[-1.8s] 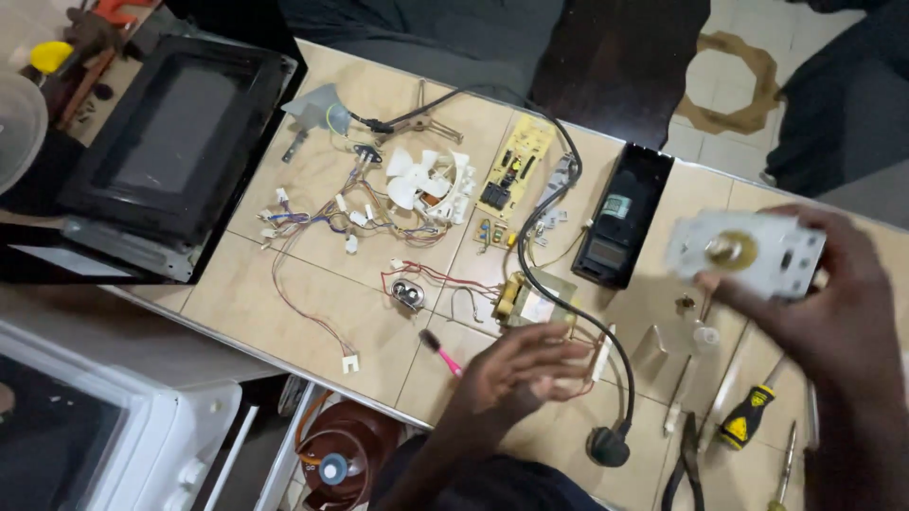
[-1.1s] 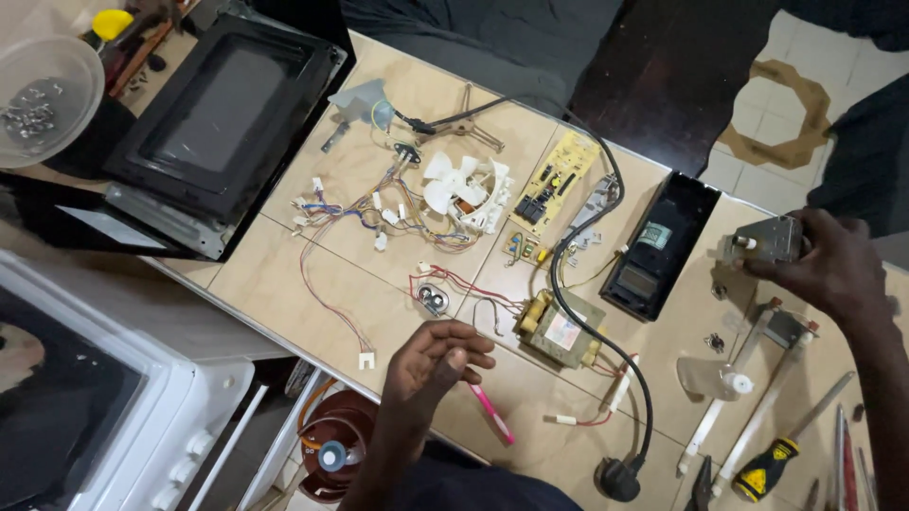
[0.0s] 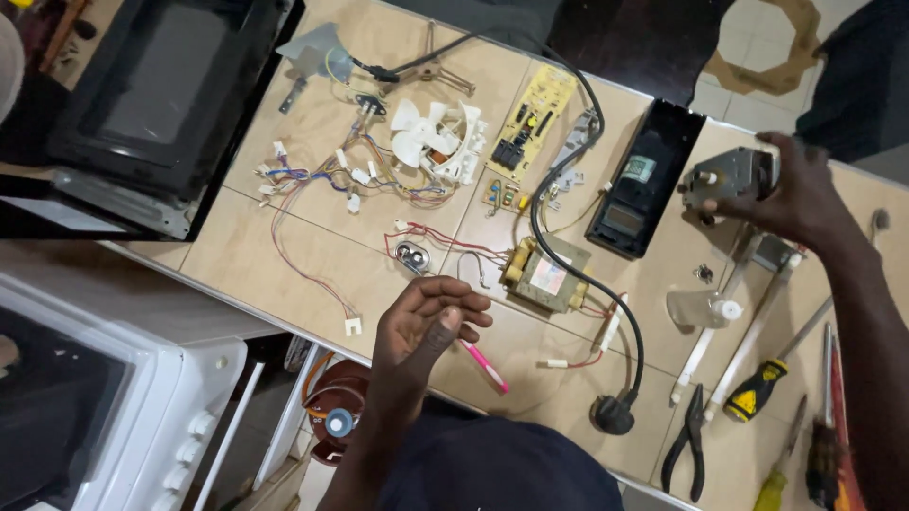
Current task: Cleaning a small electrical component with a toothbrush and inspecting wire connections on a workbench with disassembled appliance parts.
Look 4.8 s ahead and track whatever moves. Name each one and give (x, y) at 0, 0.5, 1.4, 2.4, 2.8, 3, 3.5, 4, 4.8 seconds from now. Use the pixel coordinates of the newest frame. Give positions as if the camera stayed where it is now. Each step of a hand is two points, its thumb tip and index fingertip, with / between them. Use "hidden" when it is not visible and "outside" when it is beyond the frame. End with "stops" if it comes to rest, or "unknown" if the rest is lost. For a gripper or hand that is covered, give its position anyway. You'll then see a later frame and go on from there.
left hand: (457, 311)/(468, 295) (475, 310)/(483, 291) (520, 304)/(526, 287) (530, 318)/(529, 297) (540, 325)/(538, 304) (520, 325)/(522, 306) (513, 327)/(514, 304) (473, 322)/(474, 304) (454, 307)/(457, 289)
right hand: (713, 208)/(764, 137) (824, 355)/(831, 354) outside (900, 497)/(886, 494) (882, 494)/(892, 495) (893, 506)/outside outside/(829, 489) (795, 485)/(805, 478) outside/(789, 485)

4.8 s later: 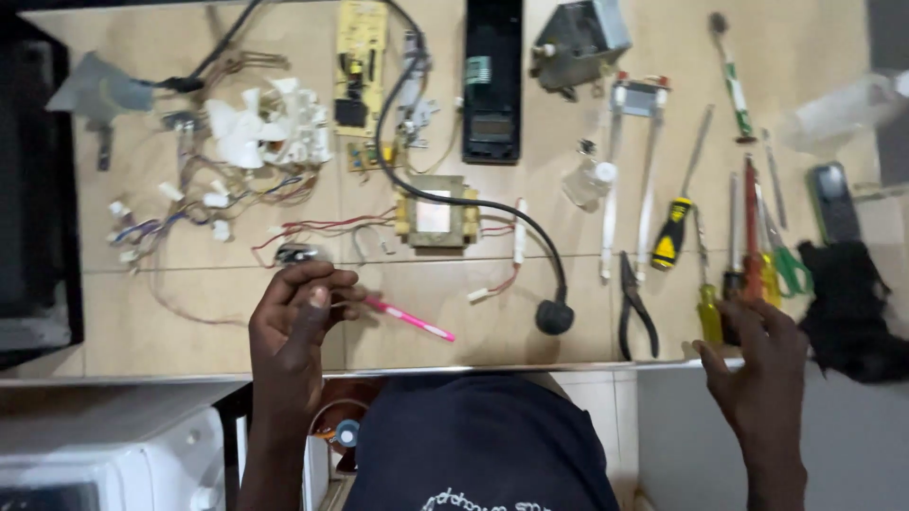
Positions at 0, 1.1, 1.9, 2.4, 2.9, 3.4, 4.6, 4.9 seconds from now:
pink toothbrush: (402, 317) (406, 303) (337, 343) (364, 305) (362, 309) (423, 269) (380, 241) (361, 252)
silver cylindrical capacitor: (298, 255) (294, 256) (286, 275) (313, 281) (303, 274) (306, 286) (299, 297) (292, 304)
left hand: (323, 291)/(328, 271) (321, 250)/(277, 249) (312, 285)/(281, 257) (333, 288)/(299, 253) (326, 282)/(290, 251) (318, 295)/(300, 253) (290, 310)/(313, 265) (265, 322)/(311, 263)
right hand: (703, 348)/(723, 304) (417, 327)/(420, 336) (353, 356)/(349, 362) (373, 330)/(369, 324) (374, 338)/(367, 332) (442, 286)/(432, 267) (389, 228)/(387, 225) (363, 239)/(357, 234)

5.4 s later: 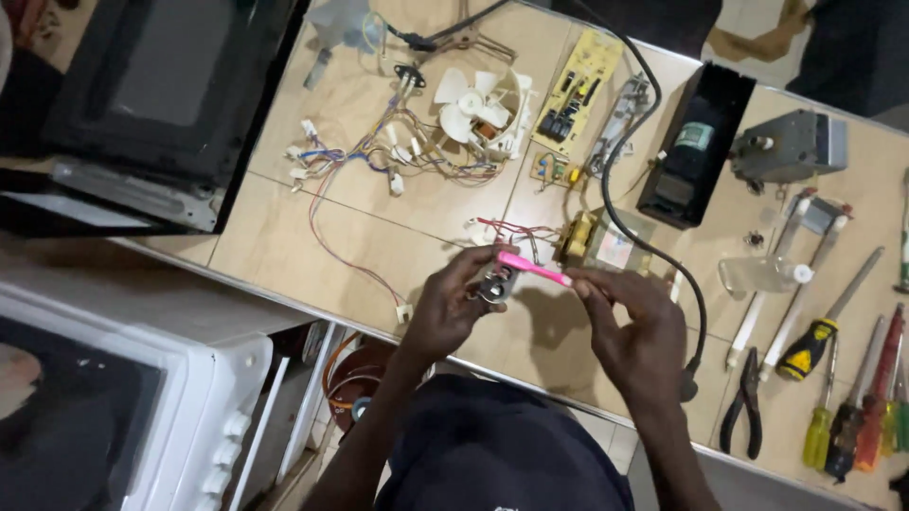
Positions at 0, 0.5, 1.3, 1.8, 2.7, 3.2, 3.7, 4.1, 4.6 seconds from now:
pink toothbrush: (550, 275) (545, 274) (549, 311) (541, 297) (590, 319) (536, 299) (590, 335) (605, 343) (596, 344)
silver cylindrical capacitor: (494, 284) (493, 261) (485, 267) (502, 287) (491, 283) (506, 290) (477, 262) (481, 287) (481, 287)
left hand: (504, 293)/(509, 253) (506, 283)/(496, 232) (500, 286)/(489, 247) (514, 306)/(513, 272) (514, 304)/(499, 272) (522, 310)/(512, 284) (489, 281)/(467, 239) (519, 311)/(517, 262) (569, 319)/(571, 314)
right hand: (574, 285)/(570, 271) (566, 291)/(562, 278) (581, 329)/(573, 318) (568, 314)/(556, 307) (620, 326)/(599, 355) (554, 316)/(550, 307) (619, 347)/(584, 359) (631, 348)/(599, 371) (613, 339)/(604, 379)

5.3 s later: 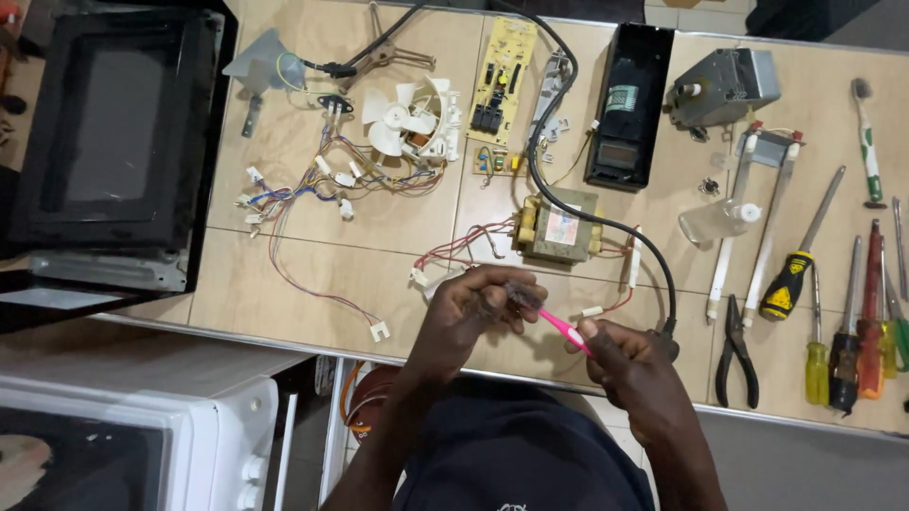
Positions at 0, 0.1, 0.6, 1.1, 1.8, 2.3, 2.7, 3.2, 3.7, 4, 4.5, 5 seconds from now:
pink toothbrush: (562, 328) (553, 333) (564, 346) (695, 245) (651, 274) (732, 313) (668, 295) stops
black power plug with cord: (663, 345) (663, 345) (663, 345) (663, 345) (663, 345) (663, 345) (663, 345) (663, 345) (663, 345) (663, 345) (669, 342) (638, 348)
left hand: (505, 294)/(533, 278) (515, 297)/(518, 300) (458, 256)/(459, 273) (568, 279)/(559, 191) (548, 268)/(557, 186) (539, 285)/(537, 251) (599, 278)/(600, 238) (622, 304)/(622, 266) (674, 317)/(672, 280) (685, 367)/(690, 332) (660, 366)/(684, 344) (668, 381)/(653, 336)
right hand: (584, 325)/(592, 364) (576, 326)/(576, 366) (597, 351)/(586, 354) (666, 275)/(676, 251) (658, 301)/(665, 301) (750, 341)/(744, 335) (734, 349)/(737, 332) outside outside outside (904, 278)/(904, 299) outside

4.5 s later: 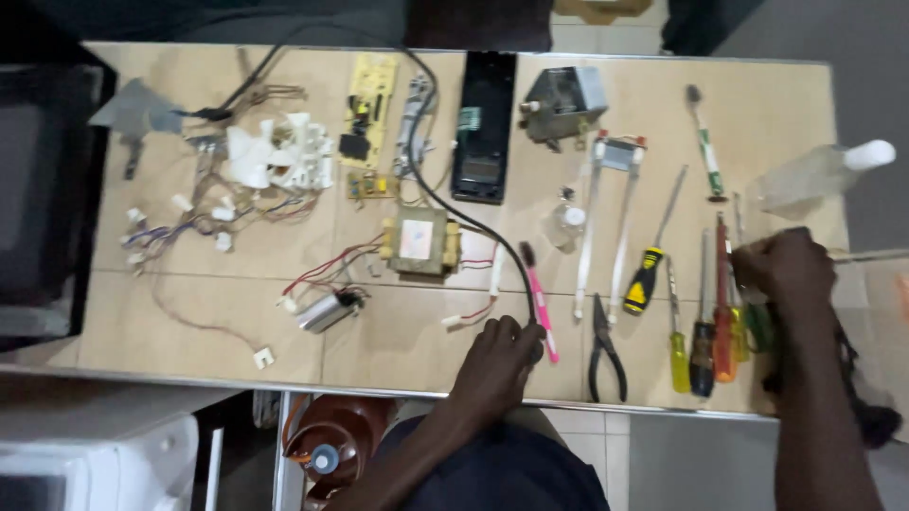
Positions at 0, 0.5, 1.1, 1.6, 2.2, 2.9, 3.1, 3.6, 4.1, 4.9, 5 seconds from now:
black power plug with cord: (531, 342) (486, 350) (454, 332) (446, 326) stops
thin metal pry tool: (739, 234) hidden hidden hidden (464, 342) (467, 326) (465, 327) (471, 329) (470, 331) (469, 342) (470, 343)
left hand: (521, 366)/(539, 343) (503, 380)/(494, 338) (463, 342)/(470, 321) (458, 342)/(440, 317) (463, 344)/(448, 314) stops
right hand: (743, 263)/(747, 283) (763, 264)/(780, 277) (695, 315)/(685, 337) (532, 356)/(521, 358) (477, 351)/(473, 347) (482, 329)/(480, 330) (474, 329)/(463, 324) (484, 328)/(475, 325) (481, 335)/(476, 331) (480, 345)/(481, 350) (471, 341)/(474, 349)

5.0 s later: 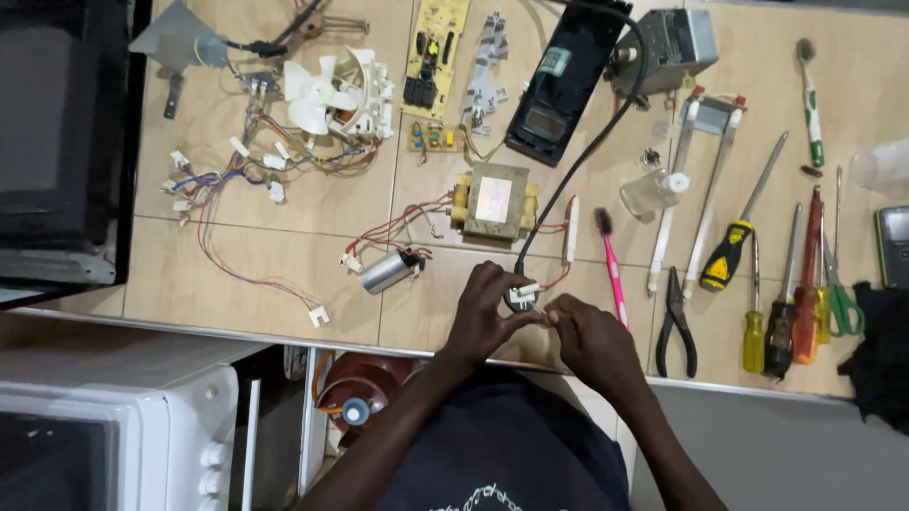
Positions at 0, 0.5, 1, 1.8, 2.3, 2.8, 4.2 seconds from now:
thin metal pry tool: (545, 315) (542, 309) (539, 302) (546, 301) (544, 304) hidden (573, 299)
small white plug fuse holder: (521, 295) (521, 299) (521, 297) (524, 300) (523, 299) (528, 294) (493, 307)
left hand: (544, 322)/(531, 284) (547, 307)/(523, 289) (548, 317)/(525, 285) (553, 326)/(525, 292) (554, 325)/(524, 292) (555, 328)/(518, 297) (496, 315)/(495, 296)
right hand: (549, 314)/(548, 322) (542, 342)/(541, 319) (547, 306)/(544, 309) (552, 293)/(542, 297) (549, 304)/(544, 303) (548, 296)/(547, 302) (588, 307)/(573, 315)

